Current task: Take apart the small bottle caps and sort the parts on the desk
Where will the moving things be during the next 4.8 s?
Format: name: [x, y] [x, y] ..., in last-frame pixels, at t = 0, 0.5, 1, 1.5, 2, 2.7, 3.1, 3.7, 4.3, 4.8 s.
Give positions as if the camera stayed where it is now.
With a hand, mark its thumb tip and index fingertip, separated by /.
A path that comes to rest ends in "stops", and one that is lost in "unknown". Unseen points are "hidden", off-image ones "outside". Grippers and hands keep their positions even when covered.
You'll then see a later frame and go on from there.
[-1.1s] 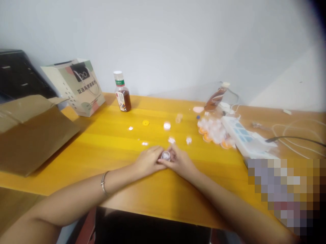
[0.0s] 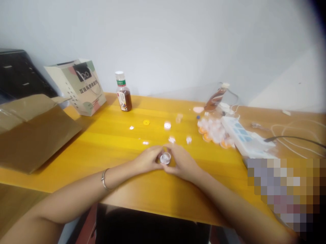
clear plastic cap cover: [165, 157] [166, 157] [165, 157] [165, 156] [166, 154] [174, 115] [174, 116] stops
right hand: [165, 162]/[162, 152] [165, 161]/[163, 153] [165, 161]/[165, 145] [166, 161]/[164, 149] [164, 160]/[163, 152] [174, 114]/[175, 111] [172, 118]/[174, 114] [173, 117]/[176, 113] [164, 161]/[165, 159] [165, 160]/[166, 160]

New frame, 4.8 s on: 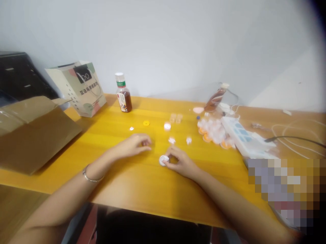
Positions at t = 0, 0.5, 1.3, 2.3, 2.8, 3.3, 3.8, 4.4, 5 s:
small white plastic insert: hidden hidden hidden [169, 149] [167, 143] [166, 143] [165, 149] [167, 155] [167, 152]
left hand: [151, 150]/[150, 147] [138, 140]/[138, 140] [157, 164]/[157, 153] [168, 167]/[160, 159] [165, 150]/[168, 143] [166, 148]/[167, 144] [163, 154]/[168, 146] [161, 157]/[168, 153] [162, 155]/[169, 150]
right hand: [164, 161]/[166, 161] [164, 160]/[166, 161] [164, 159]/[165, 160] [166, 151]/[169, 152] [168, 147]/[167, 148] [169, 146]/[167, 151] [167, 153]/[167, 149] [167, 154]/[163, 153] [170, 146]/[169, 150]

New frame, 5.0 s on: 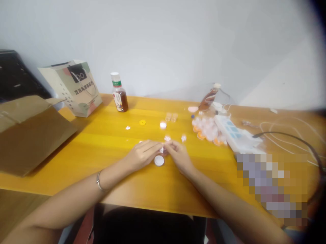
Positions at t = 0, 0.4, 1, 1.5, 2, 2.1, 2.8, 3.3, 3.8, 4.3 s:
small white plastic insert: [162, 149] [156, 141] [156, 141] [160, 144] [161, 146] [161, 146] [163, 150] [163, 146] [157, 142] [158, 141]
left hand: [157, 152]/[164, 147] [154, 144]/[158, 137] [156, 145]/[158, 139] [159, 147]/[162, 141] [160, 147]/[159, 143] [160, 147]/[159, 146] [160, 149]/[162, 148] [161, 147]/[157, 141] [156, 141]/[153, 136] [157, 142]/[155, 140]
right hand: [165, 143]/[164, 147] [165, 138]/[163, 137] [165, 139]/[163, 136] [166, 143]/[162, 142] [164, 148]/[162, 145] [163, 148]/[162, 146] [164, 147]/[166, 151] [165, 145]/[166, 149] [170, 136]/[170, 138] [166, 139]/[166, 139]

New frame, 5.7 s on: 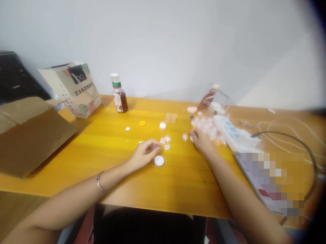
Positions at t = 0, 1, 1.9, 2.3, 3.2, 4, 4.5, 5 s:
white round cap disc: [159, 161] [159, 161] [159, 161] [159, 161] [159, 161] [159, 161] [159, 161] [158, 154]
small white plastic gear: [192, 138] [184, 139] [183, 140] [182, 139] [183, 143] stops
left hand: [159, 149]/[160, 147] [171, 148]/[173, 139] [165, 134]/[165, 130] [159, 127]/[161, 122] [165, 115]/[165, 111] [143, 144]/[146, 144] [159, 165]/[159, 156] [157, 159]/[158, 152]
right hand: [192, 133]/[190, 136] [181, 138]/[182, 137] [179, 138]/[181, 138] [179, 137]/[181, 139] [174, 116]/[176, 111] [169, 144]/[167, 143] [162, 167]/[160, 160] [162, 166]/[160, 160]

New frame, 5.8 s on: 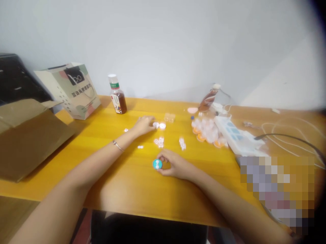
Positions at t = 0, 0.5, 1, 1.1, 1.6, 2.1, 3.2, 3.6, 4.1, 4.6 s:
tiny white plastic piece: hidden hidden hidden hidden hidden [158, 164] hidden hidden [136, 147] [138, 147]
left hand: [155, 127]/[155, 121] [154, 165]/[156, 164] [159, 166]/[156, 164] [159, 166]/[156, 165] [155, 163]/[153, 165] [136, 141]/[135, 143] [161, 164]/[159, 163] [162, 162]/[158, 163] [135, 145]/[130, 150] [138, 148]/[131, 151]

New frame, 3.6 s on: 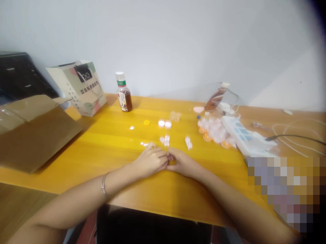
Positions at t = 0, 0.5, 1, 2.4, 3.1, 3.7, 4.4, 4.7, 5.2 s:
left hand: [169, 160]/[165, 161] [141, 142]/[136, 147] [144, 145]/[138, 148] [160, 161]/[160, 160] [160, 161]/[161, 161] [160, 159]/[161, 159] [162, 158]/[160, 158] [146, 144]/[146, 144] [128, 139]/[127, 141]

